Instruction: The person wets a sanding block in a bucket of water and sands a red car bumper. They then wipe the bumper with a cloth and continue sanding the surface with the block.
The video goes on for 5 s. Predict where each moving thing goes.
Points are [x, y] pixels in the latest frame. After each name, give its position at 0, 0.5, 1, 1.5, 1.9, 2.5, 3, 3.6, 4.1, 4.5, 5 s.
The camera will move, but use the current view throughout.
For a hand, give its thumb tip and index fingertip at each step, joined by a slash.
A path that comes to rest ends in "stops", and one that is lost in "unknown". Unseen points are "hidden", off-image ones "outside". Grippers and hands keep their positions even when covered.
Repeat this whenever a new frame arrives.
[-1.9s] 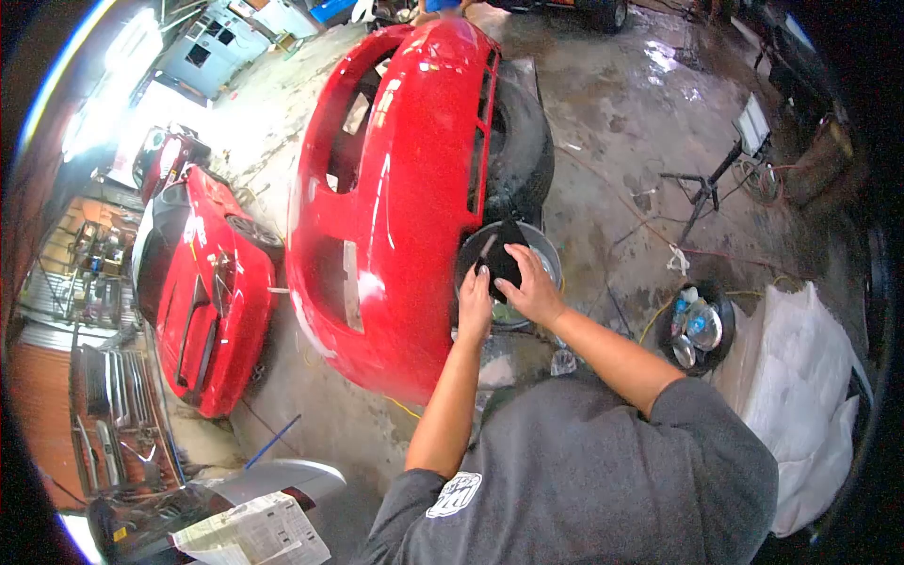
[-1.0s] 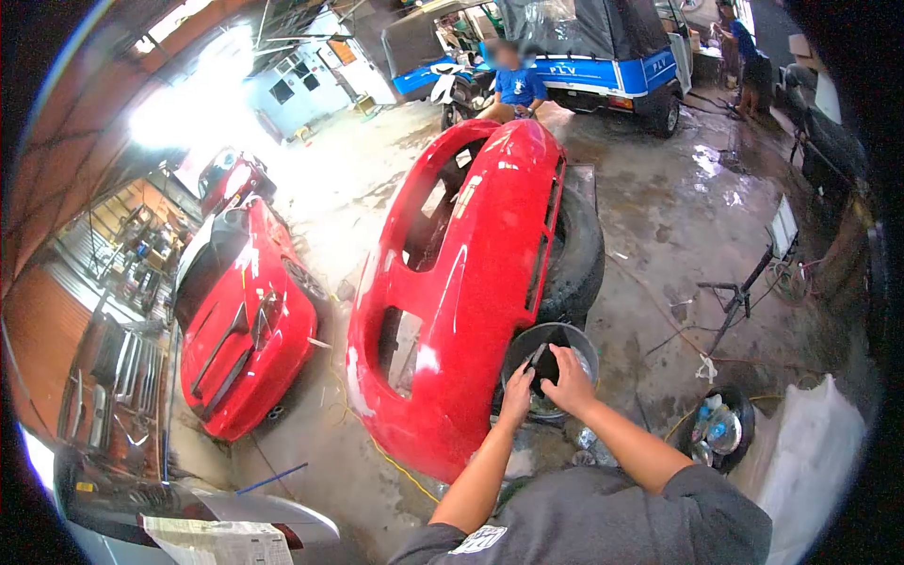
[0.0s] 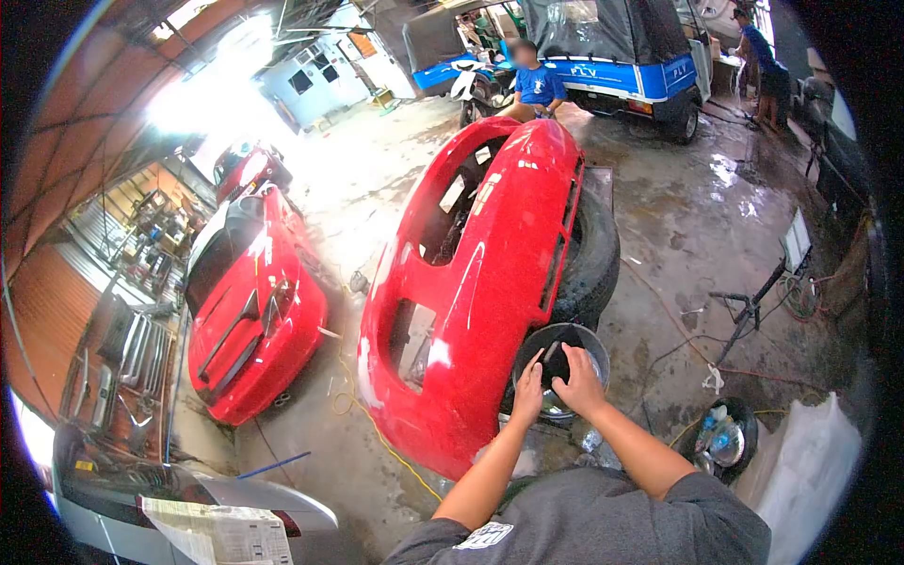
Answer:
right hand: [558, 379]/[566, 345] [557, 380]/[564, 345] [555, 380]/[563, 346] [556, 378]/[564, 344] [571, 363]/[569, 355] [555, 386]/[564, 348] [553, 381]/[565, 346] [555, 374]/[561, 350] [553, 380]/[563, 351] [554, 380]/[564, 351] [567, 356]/[578, 329]

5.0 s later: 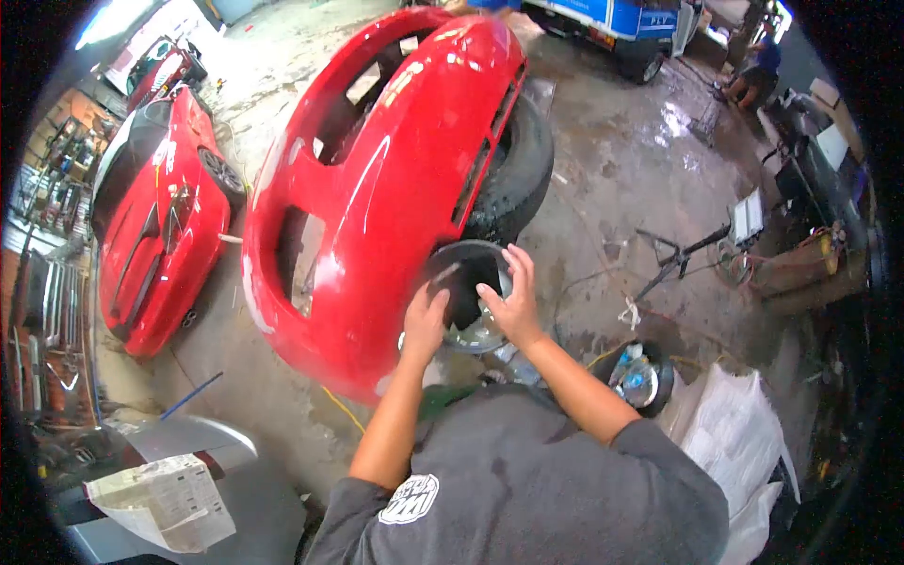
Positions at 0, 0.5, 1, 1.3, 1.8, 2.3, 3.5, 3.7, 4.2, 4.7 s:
black sanding block with sandpaper: [462, 287] [462, 282] [470, 290] [474, 294] [481, 302] [492, 294] [457, 266] [453, 263] [407, 274] [424, 269]
light green cloth: hidden hidden hidden hidden [457, 318] [464, 311] [443, 263] [439, 265] [401, 278] [418, 271]
left hand: [443, 292]/[443, 278] [458, 282]/[432, 269] [390, 388]/[389, 373] [336, 467]/[337, 460] [322, 538]/[324, 542] [325, 507]/[328, 504] [219, 390]/[222, 389] [198, 347]/[201, 350] [199, 311]/[202, 316] [227, 245]/[229, 249]
right hand: [481, 287]/[497, 256] [468, 305]/[479, 258] [465, 319]/[479, 311] [475, 317]/[494, 311] [475, 275]/[476, 287] [480, 287]/[498, 287] [459, 236]/[480, 243] [450, 223]/[480, 241] [389, 234]/[446, 249] [425, 245]/[450, 258]

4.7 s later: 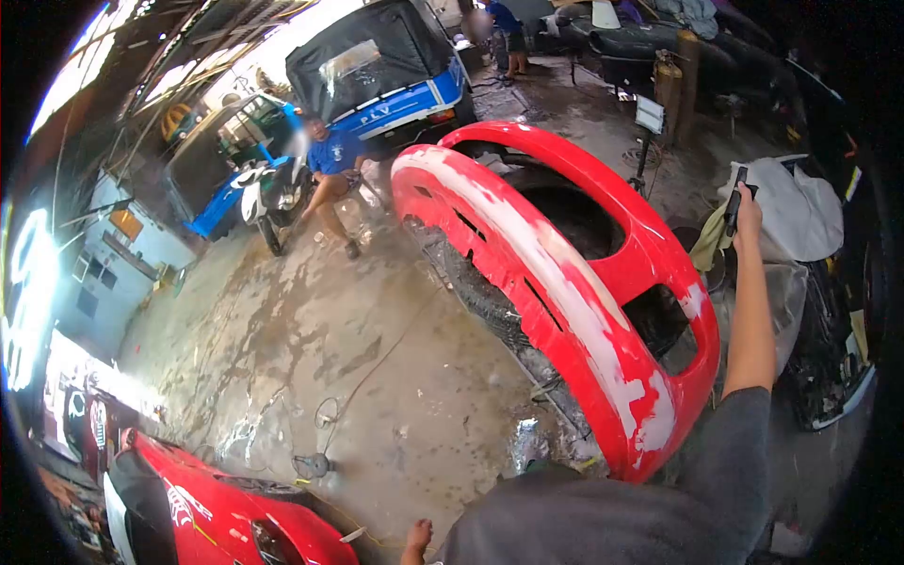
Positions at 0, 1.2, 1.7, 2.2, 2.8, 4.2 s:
black sanding block with sandpaper: [736, 203] [510, 168] [623, 418] [549, 515] outside [531, 249]
light green cloth: [710, 237] [474, 165] [469, 157] [596, 283] [646, 425] [499, 162]
left hand: [431, 518]/[431, 520] [458, 155]/[485, 142] [461, 163]/[466, 138] [581, 298]/[594, 268] [632, 425]/[654, 413] [495, 158]/[490, 158]
right hand: [740, 182]/[734, 191] [508, 147]/[509, 158] [635, 409]/[637, 403] [558, 511]/[554, 511] outside [539, 270]/[520, 246]

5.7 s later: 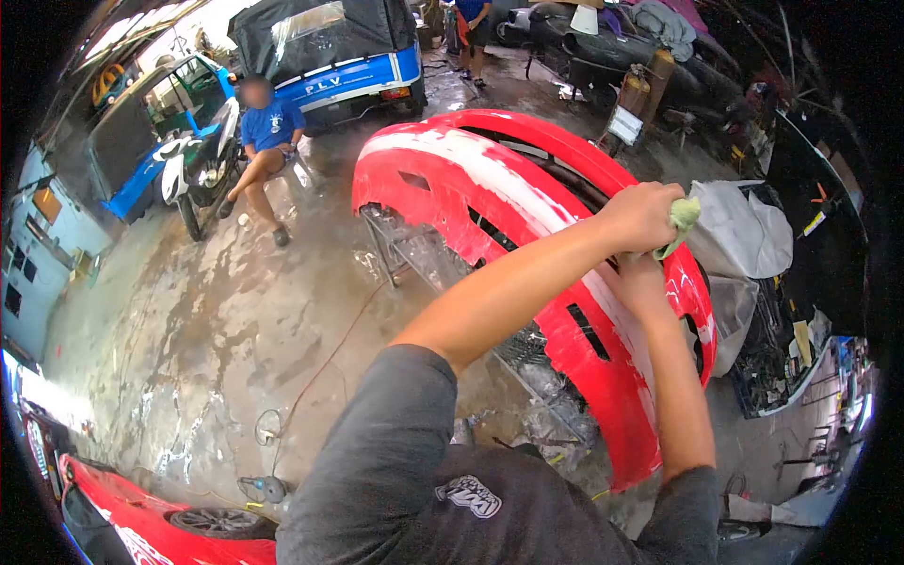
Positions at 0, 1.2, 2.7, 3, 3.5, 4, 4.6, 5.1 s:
black sanding block with sandpaper: hidden [571, 228] [563, 205] [655, 295] [659, 282] [683, 314] [611, 211] hidden
light green cloth: [679, 222] [562, 168] [560, 163] [569, 180] [559, 143] [524, 146] [508, 138] [510, 140]
left hand: [672, 229]/[676, 201] [562, 155]/[546, 150] [558, 158]/[547, 148] [567, 186]/[563, 161] [555, 147]/[567, 133] [525, 141]/[523, 136] [507, 131]/[501, 125] [508, 133]/[501, 126]
right hand: [602, 259]/[606, 228] [575, 251]/[571, 219] [556, 226]/[557, 195] [637, 295]/[653, 276] [645, 277]/[664, 275] [679, 298]/[693, 299] [596, 207]/[613, 197] [620, 226]/[633, 218]

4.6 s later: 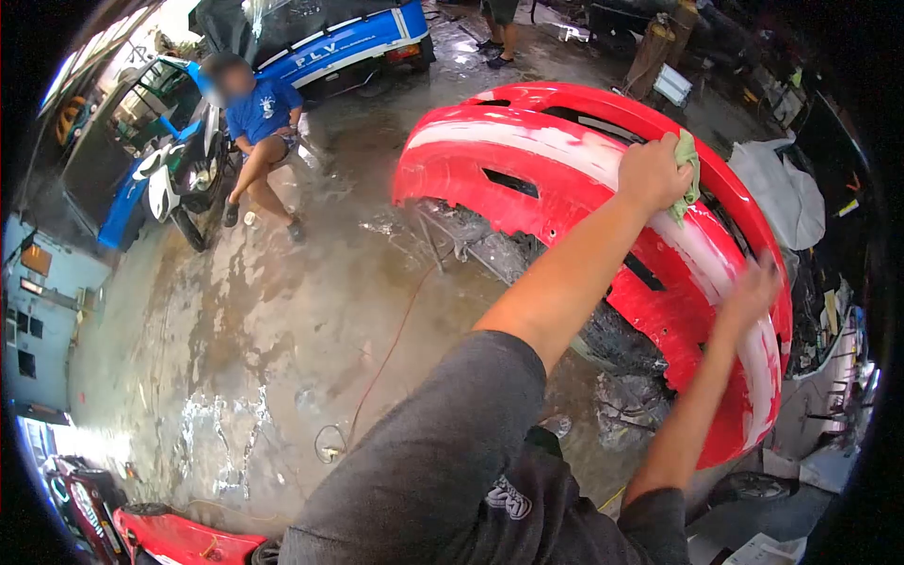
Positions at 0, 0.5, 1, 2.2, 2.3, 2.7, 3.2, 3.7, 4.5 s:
black sanding block with sandpaper: [763, 268] hidden hidden [710, 235] [740, 273] [706, 219] [767, 296] [778, 397] [774, 409]
light green cloth: [684, 171] [685, 173] [686, 173] [687, 175] [686, 174] [686, 171] [681, 175] [684, 179] [737, 258]
left hand: [687, 165]/[669, 147] [686, 166]/[668, 148] [688, 165]/[672, 147] [688, 168]/[672, 150] [686, 166]/[670, 148] [687, 168]/[670, 150] [681, 169]/[670, 144] [687, 171]/[682, 152] [735, 281]/[749, 247]
right hand: [751, 262]/[763, 251] [763, 279]/[771, 269] [764, 308]/[776, 296] [697, 243]/[715, 221] [721, 281]/[737, 257] [699, 234]/[713, 210] [753, 296]/[767, 282] [779, 386]/[784, 382] [770, 406]/[784, 399]

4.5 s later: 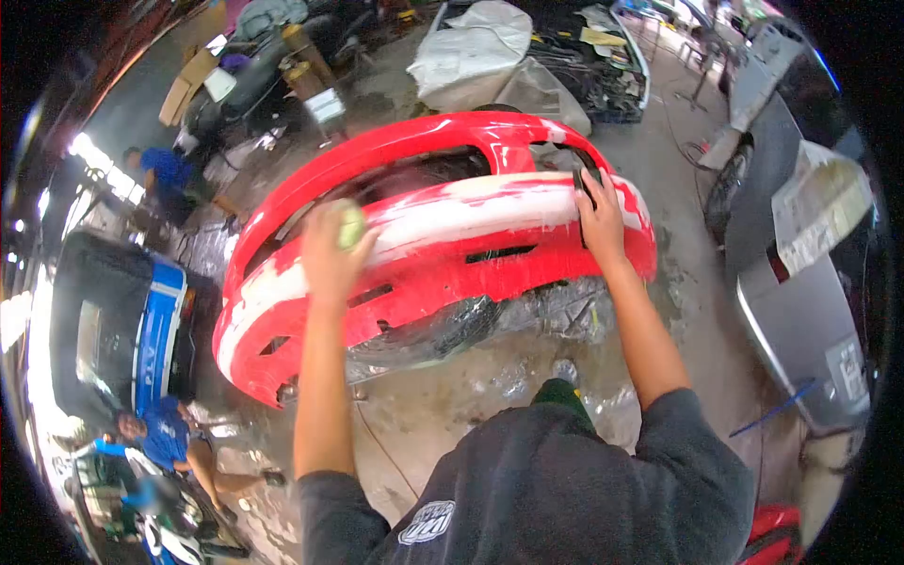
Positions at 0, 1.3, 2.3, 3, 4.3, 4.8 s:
black sanding block with sandpaper: [588, 191] [408, 228] [533, 197] [487, 193] [489, 179] [413, 192]
light green cloth: [347, 226] [299, 225] [300, 224] [295, 235] stops
left hand: [372, 233]/[344, 206] [293, 214]/[277, 228] [288, 217]/[274, 227] [273, 230]/[270, 229] [275, 224]/[275, 220] [280, 223]/[276, 220]
right hand: [580, 195]/[585, 171] [431, 236]/[396, 241] [548, 209]/[524, 209] [492, 218]/[479, 205] [503, 204]/[486, 189] [432, 217]/[414, 200]

